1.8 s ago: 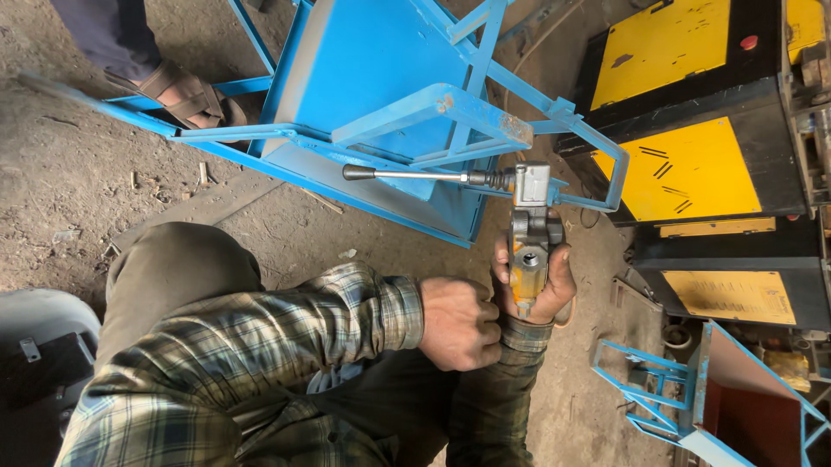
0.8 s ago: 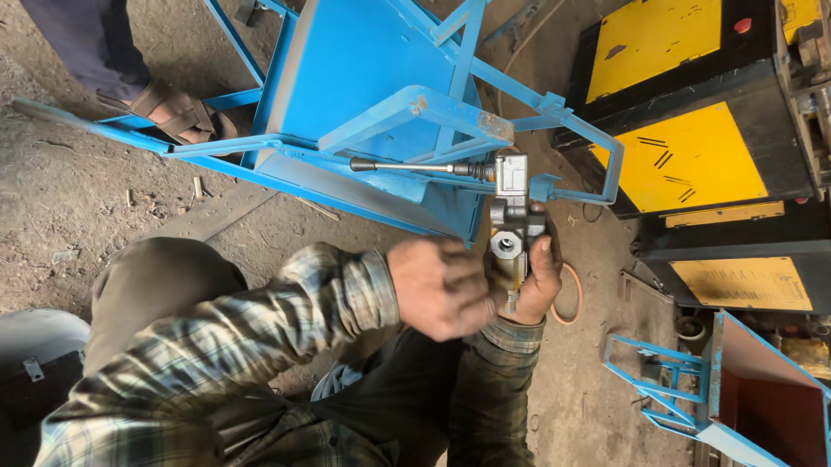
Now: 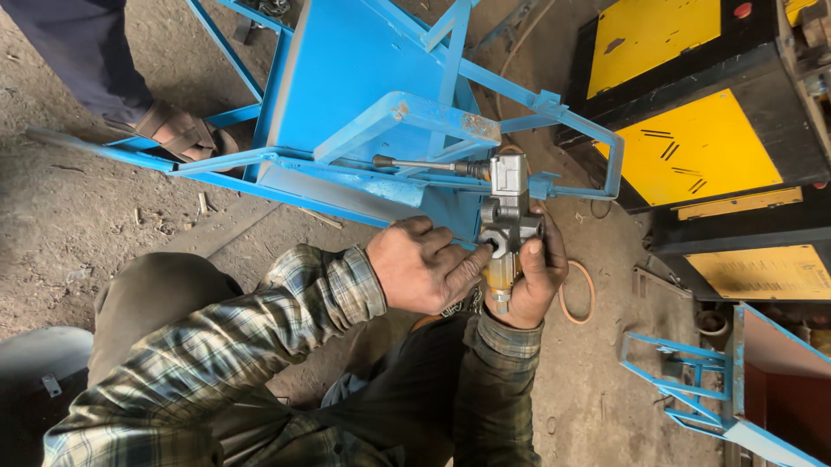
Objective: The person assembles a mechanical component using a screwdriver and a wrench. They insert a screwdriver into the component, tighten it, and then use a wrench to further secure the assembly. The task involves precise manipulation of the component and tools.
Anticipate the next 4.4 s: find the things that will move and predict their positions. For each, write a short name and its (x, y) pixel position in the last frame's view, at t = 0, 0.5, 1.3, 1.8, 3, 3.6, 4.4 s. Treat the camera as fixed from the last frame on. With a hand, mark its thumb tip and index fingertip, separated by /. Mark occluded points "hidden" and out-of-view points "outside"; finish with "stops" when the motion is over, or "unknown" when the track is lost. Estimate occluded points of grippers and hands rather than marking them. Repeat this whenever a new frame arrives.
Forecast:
metal hydraulic valve with lever: (506, 222) (514, 221) (521, 219) (529, 233) (518, 226) (504, 223) (500, 222)
left hand: (463, 279)/(487, 246) (457, 286)/(494, 245) (466, 288)/(512, 251) (469, 285)/(521, 275) (464, 291)/(509, 257) (458, 283)/(490, 242) (473, 286)/(456, 209)
right hand: (538, 242)/(529, 203) (556, 239)/(532, 216) (570, 236)/(532, 222) (569, 250)/(529, 214) (559, 246)/(542, 210) (541, 243)/(528, 208) (546, 234)/(505, 216)

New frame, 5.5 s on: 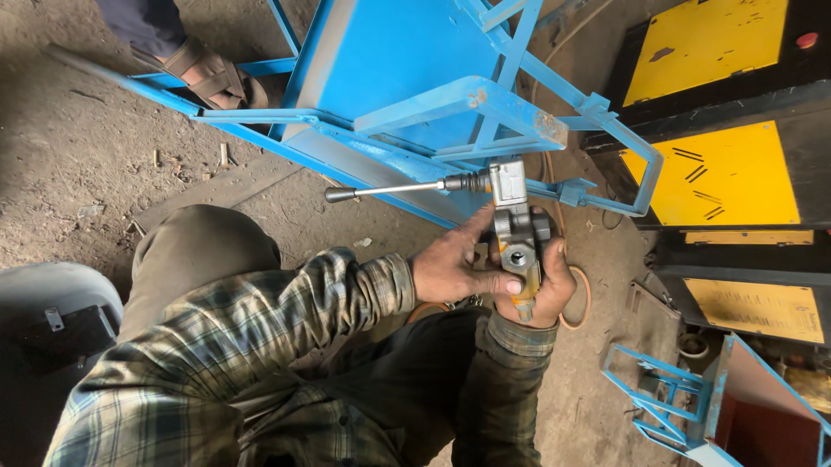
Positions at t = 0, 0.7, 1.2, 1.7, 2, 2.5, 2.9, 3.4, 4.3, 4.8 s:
left hand: (517, 290)/(507, 194) (504, 291)/(524, 220) (504, 296)/(531, 236) (514, 286)/(540, 243) (515, 272)/(533, 243) (523, 266)/(532, 231) (534, 269)/(525, 212) (532, 277)/(518, 205) (528, 284)/(508, 205) (525, 280)/(509, 212)
right hand: (564, 242)/(526, 211) (555, 256)/(538, 218) (553, 264)/(540, 225) (561, 254)/(533, 218) (559, 242)/(527, 219) (570, 236)/(528, 226) (573, 228)/(530, 209) (575, 230)/(533, 204) (573, 235)/(539, 202) (566, 235)/(533, 203)

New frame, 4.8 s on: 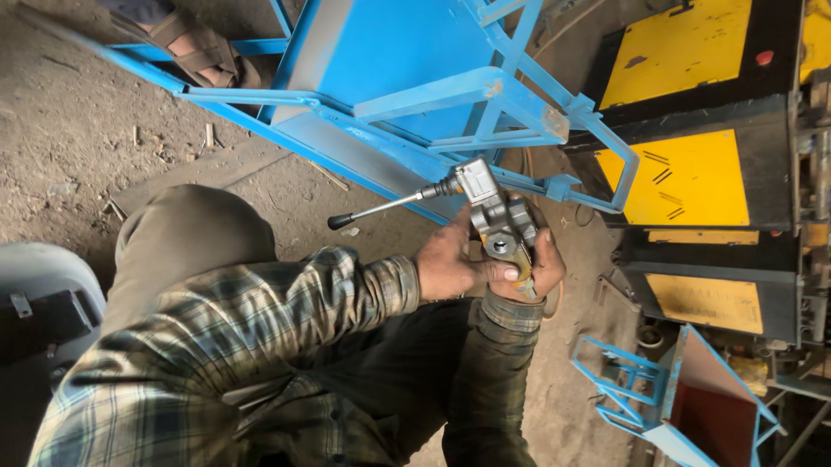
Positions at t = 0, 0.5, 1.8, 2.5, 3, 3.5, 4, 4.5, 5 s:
metal hydraulic valve with lever: (493, 221) (481, 225) (524, 264) (519, 276) (520, 270) (518, 261) (522, 264) (524, 261) (486, 252)
left hand: (514, 275)/(498, 207) (482, 285)/(500, 236) (501, 314)/(527, 236) (486, 314)/(529, 260) (480, 305)/(531, 257) (484, 295)/(534, 249) (489, 295)/(537, 248) (495, 288)/(535, 255) (502, 229)/(518, 238)
right hand: (552, 230)/(521, 198) (525, 250)/(516, 205) (548, 317)/(580, 294) (529, 320)/(564, 293) (506, 303)/(535, 303) (522, 287)/(556, 286) (546, 297)/(558, 267) (549, 296)/(564, 268) (486, 271)/(571, 268)

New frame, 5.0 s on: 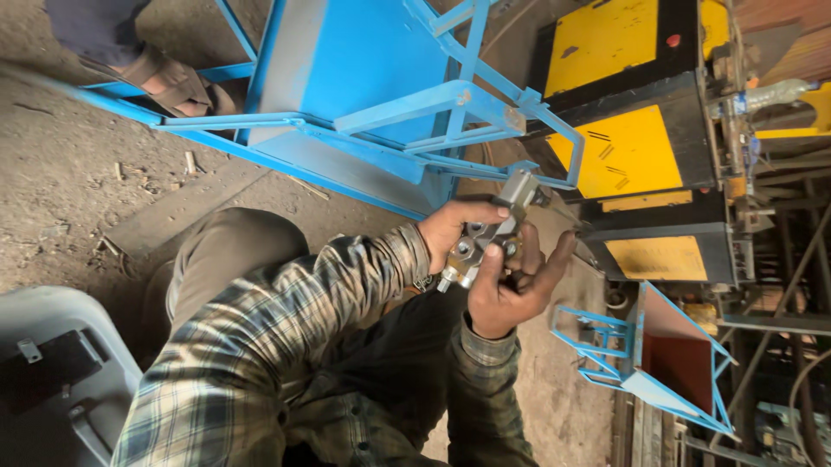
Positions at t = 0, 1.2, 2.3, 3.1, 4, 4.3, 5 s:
metal hydraulic valve with lever: (491, 233) (493, 231) (505, 226) (497, 222) (504, 227) (517, 218) (521, 209)
left hand: (503, 211)/(516, 218) (501, 190)/(527, 215) (506, 187)/(523, 217) (497, 181)/(514, 200) (500, 178)/(523, 203) (497, 201)/(519, 201) (519, 245)/(513, 194)
right hand: (495, 250)/(569, 237) (482, 251)/(574, 232) (612, 213)/(643, 194) (584, 228)/(598, 239) (609, 233)/(629, 239) (627, 240)/(641, 244) (604, 231)/(620, 238)

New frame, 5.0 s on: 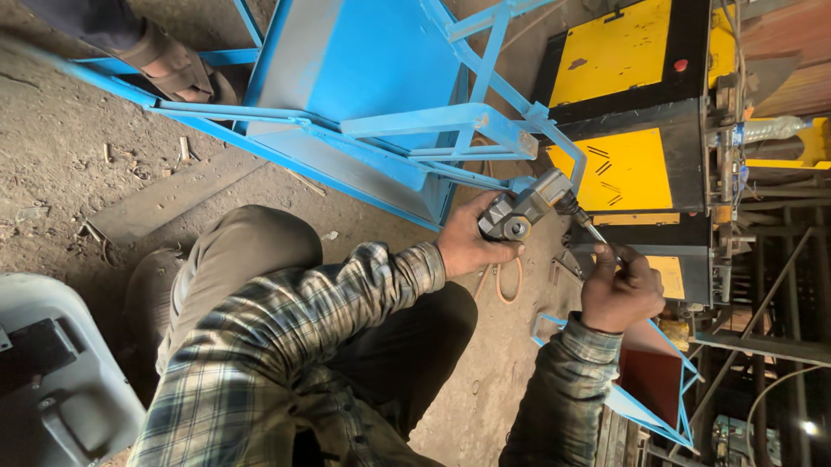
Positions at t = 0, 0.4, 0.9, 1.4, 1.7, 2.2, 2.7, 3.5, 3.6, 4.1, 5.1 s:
metal hydraulic valve with lever: (522, 214) (521, 209) (523, 203) (527, 198) (529, 198) (528, 204) (525, 200) (512, 200) (512, 199) (520, 209) (510, 201)
left hand: (519, 250)/(516, 199) (520, 247)/(517, 206) (521, 241)/(516, 204) (526, 239)/(520, 205) (528, 239)/(521, 204) (527, 243)/(523, 209) (525, 241)/(515, 204) (494, 182)/(507, 189) (492, 180)/(505, 188) (512, 213)/(518, 188) (509, 193)/(511, 191)
right hand: (601, 242)/(616, 251) (593, 244)/(607, 255) (595, 243)/(605, 257) (593, 239)/(604, 255) (594, 237)/(606, 253) (608, 239)/(628, 245) (592, 235)/(607, 251) (589, 239)/(603, 250) (588, 239)/(601, 250) (593, 227)/(608, 229) (579, 244)/(574, 245)

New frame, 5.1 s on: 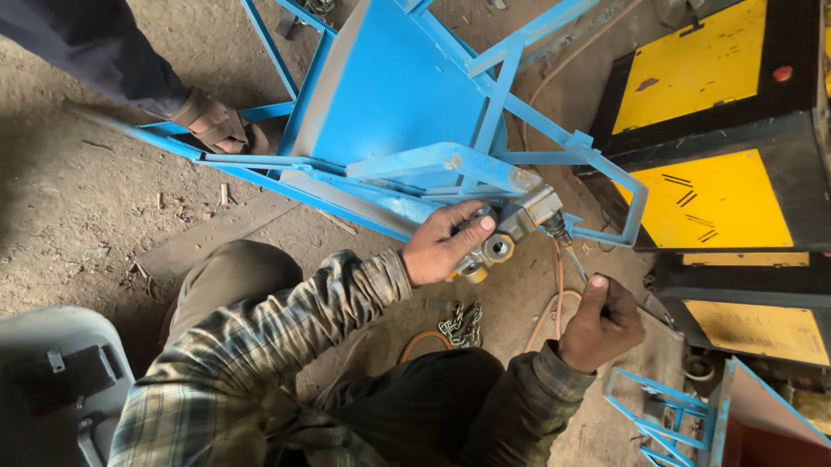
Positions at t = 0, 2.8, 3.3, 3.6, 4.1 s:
metal hydraulic valve with lever: (506, 230) (91, 246) (69, 223) (9, 220) (35, 258)
left hand: (489, 221)/(504, 219) (159, 283)/outside (137, 268)/outside (72, 295)/outside (103, 288)/outside

